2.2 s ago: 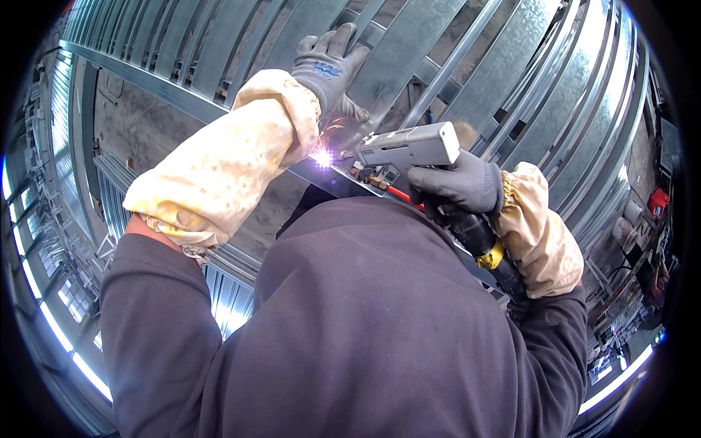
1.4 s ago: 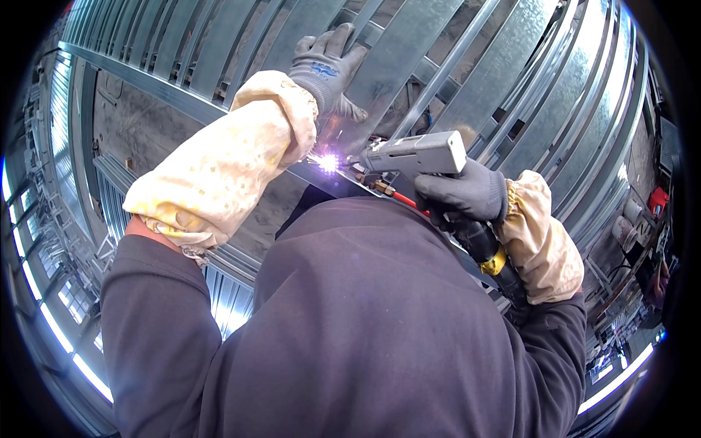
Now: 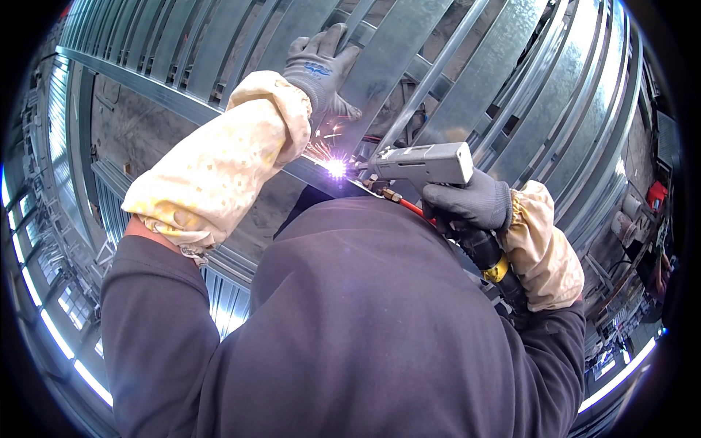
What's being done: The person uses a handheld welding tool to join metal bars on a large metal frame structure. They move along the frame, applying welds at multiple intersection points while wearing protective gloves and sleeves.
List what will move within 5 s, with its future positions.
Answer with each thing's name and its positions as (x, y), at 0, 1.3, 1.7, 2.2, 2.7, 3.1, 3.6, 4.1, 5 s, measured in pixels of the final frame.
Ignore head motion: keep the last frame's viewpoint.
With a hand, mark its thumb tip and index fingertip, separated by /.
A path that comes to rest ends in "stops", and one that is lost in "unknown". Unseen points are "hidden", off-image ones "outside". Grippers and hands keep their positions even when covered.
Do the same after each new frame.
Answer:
gray handheld laser welding gun: (423, 165) (452, 192) (435, 176) (434, 172) (433, 173) (437, 175) (425, 176) (438, 180) (516, 340)
left hand: (349, 112)/(357, 43) (392, 128)/(386, 57) unknown
right hand: (427, 190)/(421, 192) (455, 218)/(443, 201) (440, 201)/(427, 191) (438, 197)/(426, 191) (435, 203)/(422, 192) (436, 205)/(419, 185) (424, 205)/(412, 199) (431, 207)/(423, 205) (493, 361)/(534, 317)

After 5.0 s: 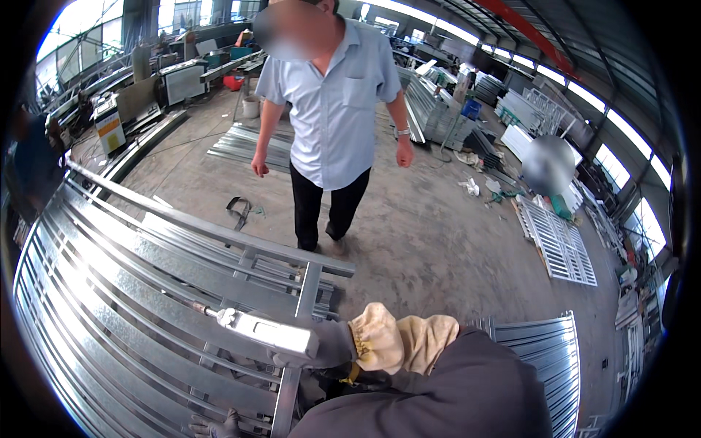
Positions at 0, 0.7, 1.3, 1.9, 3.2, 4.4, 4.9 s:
gray handheld laser welding gun: (268, 334) (349, 293) (379, 283) (392, 302) (446, 309) (439, 255) (414, 242)
left hand: (235, 409)/(190, 412) (237, 372)/(191, 373) (235, 357)/(191, 353) (230, 361)/(189, 355) (276, 392)/(244, 374) (410, 319)/(385, 320) (402, 326)/(376, 330)
right hand: (283, 353)/(254, 323) (342, 315)/(338, 284) (363, 294)/(362, 286) (373, 313)/(374, 306) (431, 331)/(430, 332) (414, 268)/(408, 261) (386, 249)/(384, 251)

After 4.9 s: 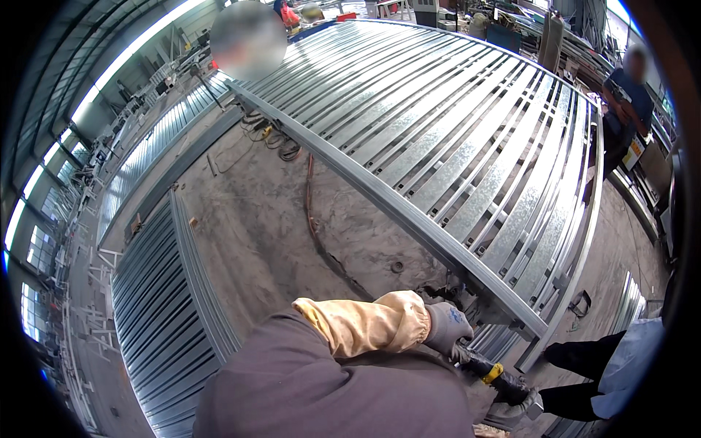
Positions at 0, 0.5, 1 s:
left hand: (458, 360)/(463, 340) (470, 351)/(479, 335) (471, 352)/(478, 346)
right hand: (526, 380)/(522, 382) (529, 397)/(520, 402) (534, 396)/(528, 394)

